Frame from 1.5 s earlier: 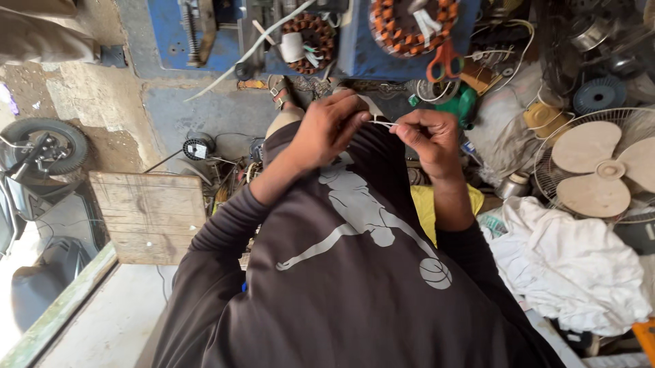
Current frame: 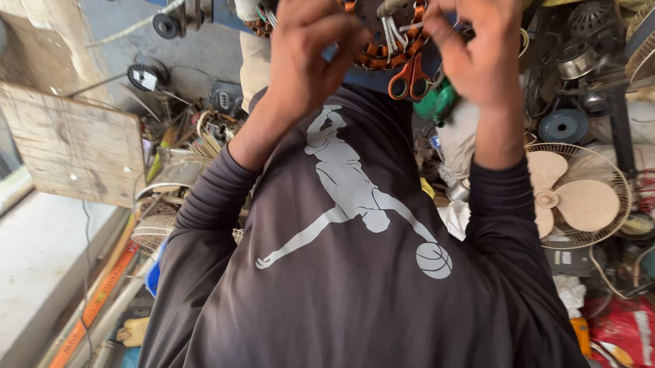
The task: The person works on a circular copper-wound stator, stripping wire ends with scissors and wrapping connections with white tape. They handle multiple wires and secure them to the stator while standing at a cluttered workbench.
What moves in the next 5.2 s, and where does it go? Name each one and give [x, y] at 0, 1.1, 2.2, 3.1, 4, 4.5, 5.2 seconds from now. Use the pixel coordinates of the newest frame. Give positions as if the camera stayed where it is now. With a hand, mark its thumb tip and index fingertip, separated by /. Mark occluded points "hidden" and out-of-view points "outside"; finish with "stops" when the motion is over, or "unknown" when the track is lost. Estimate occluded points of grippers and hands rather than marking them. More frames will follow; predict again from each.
short white tying string: [407, 28] [396, 25] [406, 15] [396, 45] [396, 31] [395, 21] [403, 23]
left hand: [364, 41]/[362, 33] [334, 42]/[339, 22] [320, 4]/[344, 11] [396, 48]/[393, 8] [397, 58]/[393, 33] [330, 51]/[327, 50] [346, 56]/[349, 57]
right hand: [427, 20]/[431, 24] [454, 4]/[463, 5] [456, 11]/[466, 4] [403, 37]/[408, 34] [404, 42]/[408, 36] outside outside

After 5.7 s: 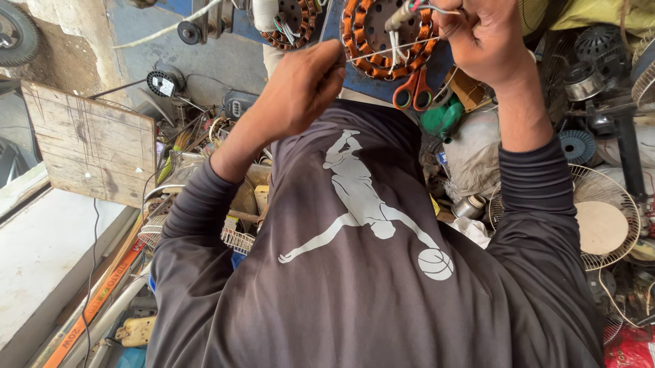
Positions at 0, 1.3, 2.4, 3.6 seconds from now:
short white tying string: [395, 48] [413, 55] [416, 46] [400, 43]
left hand: [341, 70]/[330, 69] [402, 77]/[420, 43] [368, 45]/[373, 45] [314, 58]/[320, 48]
right hand: [433, 10]/[443, 27] [407, 67]/[425, 60] [465, 25]/[477, 28] [463, 54]/[471, 47]

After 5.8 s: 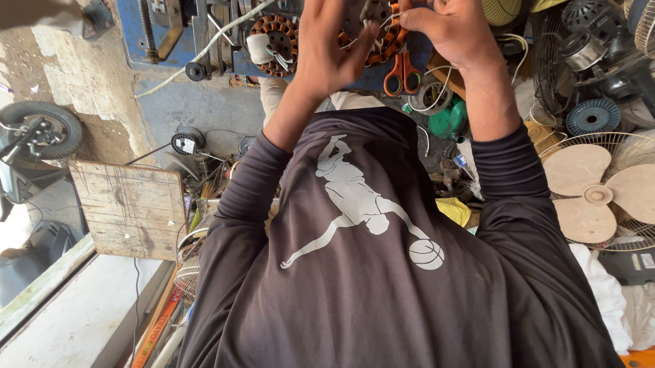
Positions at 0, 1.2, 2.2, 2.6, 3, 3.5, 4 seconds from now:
left hand: [378, 34]/outside [367, 33]/[369, 26] [366, 32]/[369, 27] [363, 34]/[368, 27] [359, 44]/[362, 33] [368, 50]/[368, 34] [372, 47]/[364, 39]
right hand: [401, 20]/[405, 13] [384, 29]/[394, 29] [394, 40]/[394, 34] [392, 48]/[392, 32] [394, 33]/[400, 21] [393, 24]/[394, 26] [386, 28]/[392, 26]

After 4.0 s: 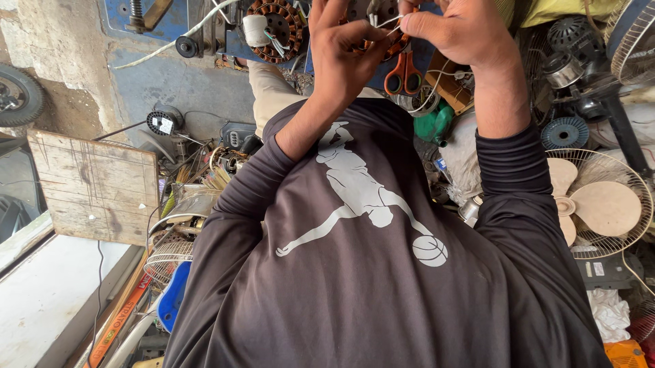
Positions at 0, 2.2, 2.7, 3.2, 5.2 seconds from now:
left hand: [388, 40]/[382, 31] [371, 18]/[368, 26] unknown
right hand: [406, 22]/[412, 21] [402, 22]/[403, 28] [406, 26]/[412, 39] [400, 37]/[408, 34] [392, 31]/[389, 26]

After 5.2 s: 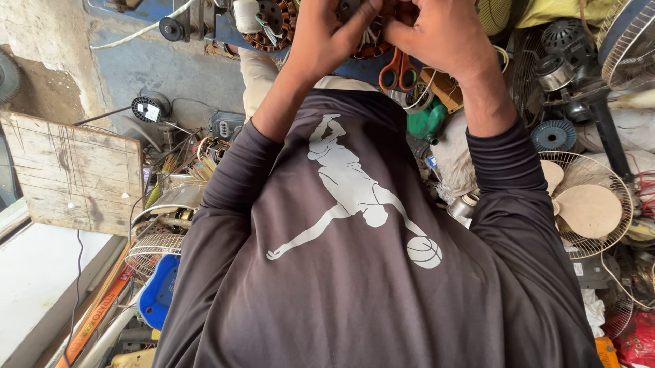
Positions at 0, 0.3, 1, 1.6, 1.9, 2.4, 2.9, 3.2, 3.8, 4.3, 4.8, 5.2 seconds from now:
large copper-wound stator with shaft: [368, 20] [375, 19] [392, 16] [362, 4] [369, 8] [392, 13] [392, 13] [392, 13] [369, 9] [361, 9] [362, 10] [384, 11]
right hand: [392, 19]/[389, 14] outside/[411, 2] [401, 35]/[399, 17] [399, 55]/[407, 44] [341, 67]/[340, 51] [402, 36]/[400, 34] [345, 65]/[345, 54] [376, 58]/[382, 52] [381, 34]/[379, 36] [370, 35]/[367, 26] [363, 25]/[392, 8] outside

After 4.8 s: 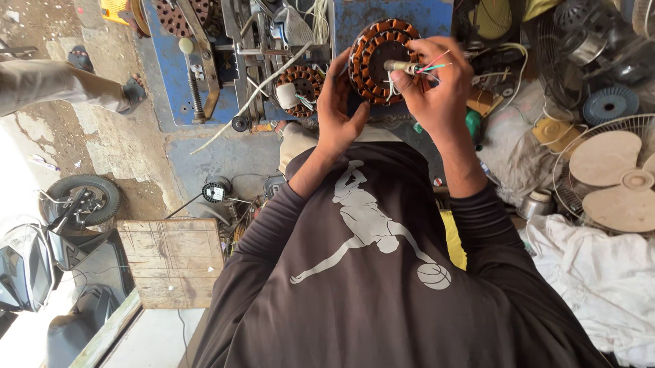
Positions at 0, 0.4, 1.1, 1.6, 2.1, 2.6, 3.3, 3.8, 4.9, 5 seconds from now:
large copper-wound stator with shaft: [388, 61] [405, 56] [400, 48] [405, 79] [372, 74] [378, 62] [399, 64] stops
left hand: [365, 105]/[345, 51] [378, 103]/[372, 69] [378, 115]/[377, 107] [408, 127]/[376, 63] [364, 112]/[348, 62] [374, 124]/[356, 85] [174, 47]/[166, 46] unknown
right hand: [392, 72]/[411, 52] [458, 21]/[426, 31] outside/[425, 19] [424, 10]/[410, 34] [375, 52]/[384, 49] [370, 53]/[382, 45] [442, 124]/[476, 126] [349, 90]/[357, 105] [345, 97]/[347, 112] [346, 98]/[347, 112]

